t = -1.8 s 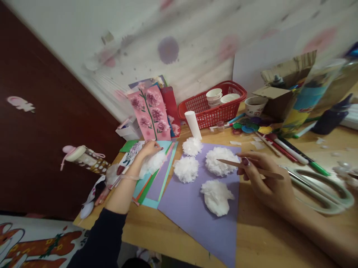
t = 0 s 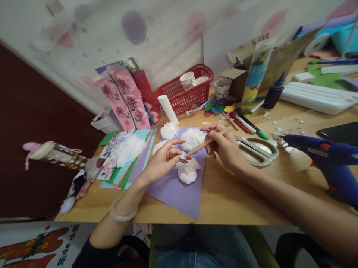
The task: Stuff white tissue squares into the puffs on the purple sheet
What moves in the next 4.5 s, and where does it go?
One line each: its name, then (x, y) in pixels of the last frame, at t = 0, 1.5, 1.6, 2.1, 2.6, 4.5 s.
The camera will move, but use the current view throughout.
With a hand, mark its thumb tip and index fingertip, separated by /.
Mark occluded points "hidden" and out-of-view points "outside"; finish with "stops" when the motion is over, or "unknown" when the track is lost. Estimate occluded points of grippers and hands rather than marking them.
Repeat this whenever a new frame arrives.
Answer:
wooden craft stick: (207, 142) (213, 143) (214, 144) (207, 149) (203, 158) (207, 157)
white tissue square: (183, 157) (201, 167) (201, 169) (199, 169) hidden hidden
left hand: (185, 156)/(185, 144) (193, 166)/(195, 151) (192, 166)/(195, 151) (187, 166)/(190, 150) (178, 183)/(174, 161) (179, 187)/(176, 162)
right hand: (207, 134)/(204, 131) (213, 134)/(205, 133) (213, 135)/(205, 136) (204, 144)/(197, 143) (201, 153)/(192, 153) (203, 153)/(194, 151)

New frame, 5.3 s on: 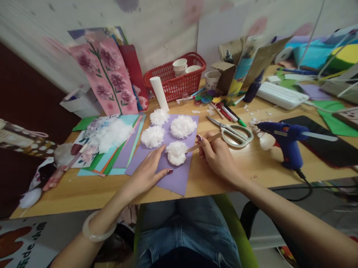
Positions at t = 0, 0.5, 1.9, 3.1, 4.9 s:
wooden craft stick: (202, 143) (213, 143) (198, 142) (207, 142) (222, 150)
left hand: (170, 168)/(167, 146) (169, 169)/(167, 147) (170, 158)/(178, 155) (165, 153)/(172, 145) (118, 131)/(115, 134)
right hand: (198, 135)/(201, 151) (215, 129)/(209, 143) (195, 136)/(193, 145) (205, 132)/(202, 143) (217, 143)/(214, 146)

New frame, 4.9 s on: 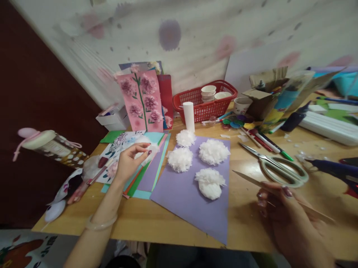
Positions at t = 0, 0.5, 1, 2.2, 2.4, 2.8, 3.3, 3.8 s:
wooden craft stick: (280, 194) (278, 218) (257, 210) (239, 208) (242, 207) (267, 216) (271, 206) (269, 198)
white tissue square: (153, 150) (218, 191) (214, 182) (214, 181) (213, 180) hidden hidden hidden
left hand: (150, 152)/(146, 154) (214, 187)/(217, 190) (214, 178)/(217, 178) (204, 201)/(202, 165) (204, 200)/(203, 166) (204, 200)/(203, 167) (202, 196)/(204, 170) (135, 153)/(138, 149)
right hand: (274, 185)/(262, 184) (277, 210)/(253, 207) (253, 205)/(239, 202) (232, 203)/(221, 195) (236, 206)/(224, 197) (263, 209)/(245, 201) (269, 193)/(256, 195) (264, 196)/(255, 180)

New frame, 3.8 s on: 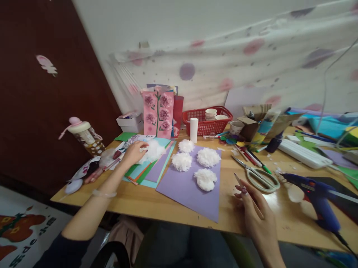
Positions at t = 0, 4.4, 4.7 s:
white tissue square: hidden (149, 146) (146, 136)
left hand: (148, 149)/(151, 147) (148, 146)/(146, 146) (143, 138)/(144, 138)

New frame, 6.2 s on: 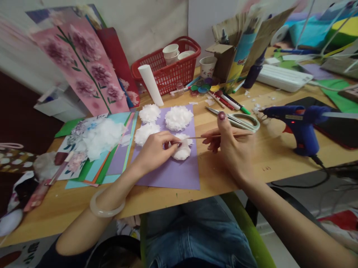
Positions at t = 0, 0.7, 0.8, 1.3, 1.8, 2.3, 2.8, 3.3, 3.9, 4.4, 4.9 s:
wooden craft stick: (218, 136) (208, 152) (205, 155) (197, 153) (201, 154) (206, 150) (216, 147) (201, 146) (204, 147) (203, 143) (238, 145)
left hand: (177, 144)/(182, 145) (176, 159)/(174, 133) (176, 161)/(172, 132) (175, 161)/(171, 129) (176, 161)/(172, 131) (175, 161)/(172, 134) (174, 160)/(171, 134) (168, 156)/(172, 151) (166, 153)/(171, 140) (114, 143)/(121, 140) (155, 183)/(164, 167)
right hand: (215, 115)/(204, 136) (193, 141)/(192, 156) (192, 144)/(191, 159) (185, 143)/(185, 157) (194, 146)/(184, 150) (201, 140)/(192, 148) (211, 133)/(200, 146) (193, 138)/(189, 150) (203, 134)/(192, 145) (197, 132)/(192, 139) (234, 131)/(217, 141)

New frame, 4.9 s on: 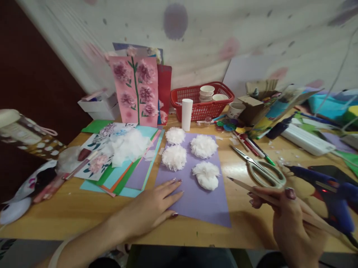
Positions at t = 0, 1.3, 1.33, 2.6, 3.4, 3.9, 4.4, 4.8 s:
blue hot glue gun: (327, 190) (327, 190) (327, 190) outside (234, 186) (237, 187) (239, 187) (241, 190)
left hand: (175, 211)/(185, 195) (197, 180)/(205, 168) (200, 178)/(209, 165) (209, 166)/(209, 168) (194, 164)/(202, 167) stops
right hand: (274, 188)/(249, 188) (349, 210)/(343, 229) (350, 210)/(348, 228) (321, 201)/(315, 204) (221, 190)/(227, 200) (223, 189)/(228, 199) (225, 189)/(230, 201) (228, 193)/(230, 202)

